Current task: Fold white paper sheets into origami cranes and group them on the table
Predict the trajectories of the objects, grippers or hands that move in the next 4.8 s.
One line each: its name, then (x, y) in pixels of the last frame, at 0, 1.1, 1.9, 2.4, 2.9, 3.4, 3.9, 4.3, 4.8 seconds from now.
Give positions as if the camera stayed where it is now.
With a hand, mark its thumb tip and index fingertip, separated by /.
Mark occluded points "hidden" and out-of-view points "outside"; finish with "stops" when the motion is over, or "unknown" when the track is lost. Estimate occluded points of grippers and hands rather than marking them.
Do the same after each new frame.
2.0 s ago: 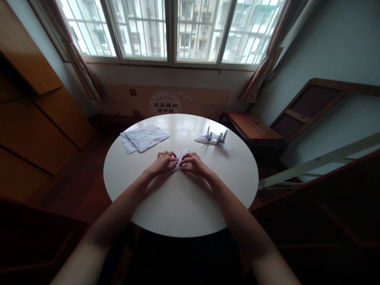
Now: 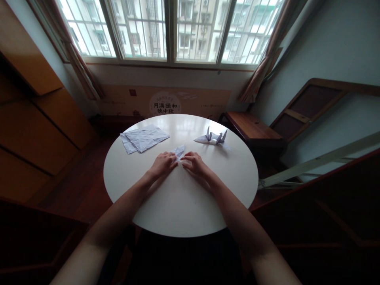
partly folded white paper crane: (179, 154) (181, 155) (183, 161) (178, 152) (182, 155) (178, 159) (176, 165) (178, 163) (181, 162)
left hand: (178, 164)/(178, 161) (178, 163)/(180, 162) (177, 165)/(180, 165) (176, 153)/(177, 152) (179, 153)/(181, 155) (179, 160)/(177, 152) (175, 163)/(178, 155) (181, 171)/(179, 167) (179, 165)/(178, 167)
right hand: (183, 165)/(181, 160) (183, 165)/(180, 161) (184, 160)/(182, 159) (189, 151)/(191, 141) (183, 155)/(183, 154) (184, 154)/(188, 148) (183, 165)/(180, 164) (182, 167)/(179, 167) (180, 167)/(180, 168)

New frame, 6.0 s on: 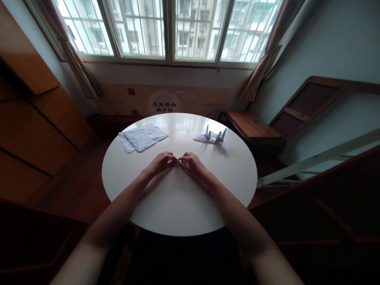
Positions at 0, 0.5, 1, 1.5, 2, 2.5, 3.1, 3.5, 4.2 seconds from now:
partly folded white paper crane: (178, 162) (179, 163) (179, 159) (177, 158) (178, 157) (182, 144) stops
left hand: (176, 163)/(178, 162) (178, 166)/(180, 167) (180, 163)/(185, 163) (178, 162)/(179, 153) (165, 148)/(167, 147) (182, 155)/(177, 148) (181, 152)/(179, 151) (181, 151)/(178, 149) (181, 151)/(178, 148)
right hand: (180, 164)/(177, 161) (181, 163)/(181, 163) (180, 162)/(175, 160) (180, 163)/(180, 162) (186, 158)/(182, 157) (187, 149)/(188, 148) (182, 153)/(181, 152) (181, 153)/(179, 150) (180, 151)/(180, 148)

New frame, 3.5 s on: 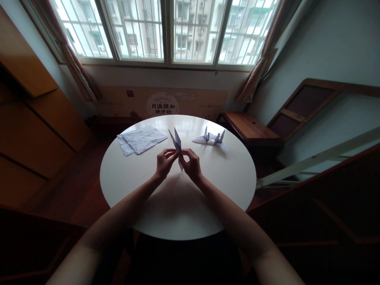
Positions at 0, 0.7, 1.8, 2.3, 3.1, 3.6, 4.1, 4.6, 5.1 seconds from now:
partly folded white paper crane: (179, 148) (179, 148) (179, 152) (179, 153) (178, 152) (176, 151) (178, 154) (179, 156) (178, 158)

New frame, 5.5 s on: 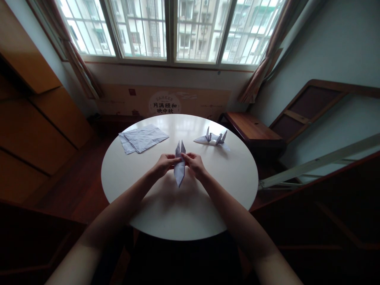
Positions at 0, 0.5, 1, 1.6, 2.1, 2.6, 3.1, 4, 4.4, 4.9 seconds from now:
partly folded white paper crane: (179, 164) (178, 167) (177, 170) (175, 162) (178, 161) (177, 159) (181, 158) (179, 158) (175, 157) (180, 151)
left hand: (183, 159)/(182, 160) (183, 159)/(184, 162) (185, 162)/(183, 167) (180, 154)/(180, 157) (177, 156)/(178, 151) (177, 155)/(179, 154) (180, 155)/(179, 150) (182, 154)/(182, 154) (175, 151)/(173, 147) (178, 156)/(178, 150)
right hand: (181, 154)/(183, 158) (184, 151)/(185, 157) (186, 151)/(186, 155) (186, 152)/(188, 147) (183, 156)/(180, 155) (181, 156)/(179, 156) (183, 152)/(184, 152) (180, 156)/(180, 153) (181, 158)/(178, 153) (182, 157)/(182, 153)

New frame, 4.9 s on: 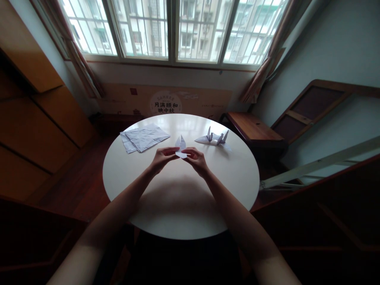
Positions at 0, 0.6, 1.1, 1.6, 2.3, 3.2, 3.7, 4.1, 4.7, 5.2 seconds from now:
partly folded white paper crane: (181, 150) (182, 148) (183, 147) (184, 148) (183, 147) (178, 151) (176, 155) (178, 162) (180, 162) (182, 160)
left hand: (179, 155)/(179, 149) (181, 152)/(178, 153) (180, 152)/(182, 153) (181, 154)/(185, 153) (181, 157)/(184, 153) (179, 153)/(177, 148) (178, 151)/(176, 150) (181, 154)/(178, 153) (182, 155)/(181, 150) (183, 159)/(183, 158)
right hand: (183, 156)/(183, 153) (183, 152)/(188, 152) (183, 153)/(183, 155) (184, 152)/(185, 152) (182, 153)/(184, 153) (180, 155)/(184, 148) (177, 159)/(179, 157) (178, 157)/(180, 162) (183, 153)/(182, 161) (187, 149)/(184, 156)

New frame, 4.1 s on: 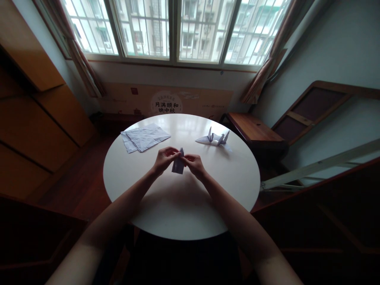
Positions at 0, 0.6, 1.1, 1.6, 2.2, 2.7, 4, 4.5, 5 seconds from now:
partly folded white paper crane: (179, 162) (180, 162) (183, 160) (181, 154) (180, 152) (179, 152) (179, 154) (181, 154) (183, 156)
right hand: (179, 157)/(180, 162) (183, 153)/(182, 161) (188, 150)/(185, 157) (180, 157)/(181, 157) (182, 157)/(185, 150) (183, 156)/(182, 154) (181, 155)/(185, 158) (183, 154)/(184, 155) (184, 154)/(188, 155)

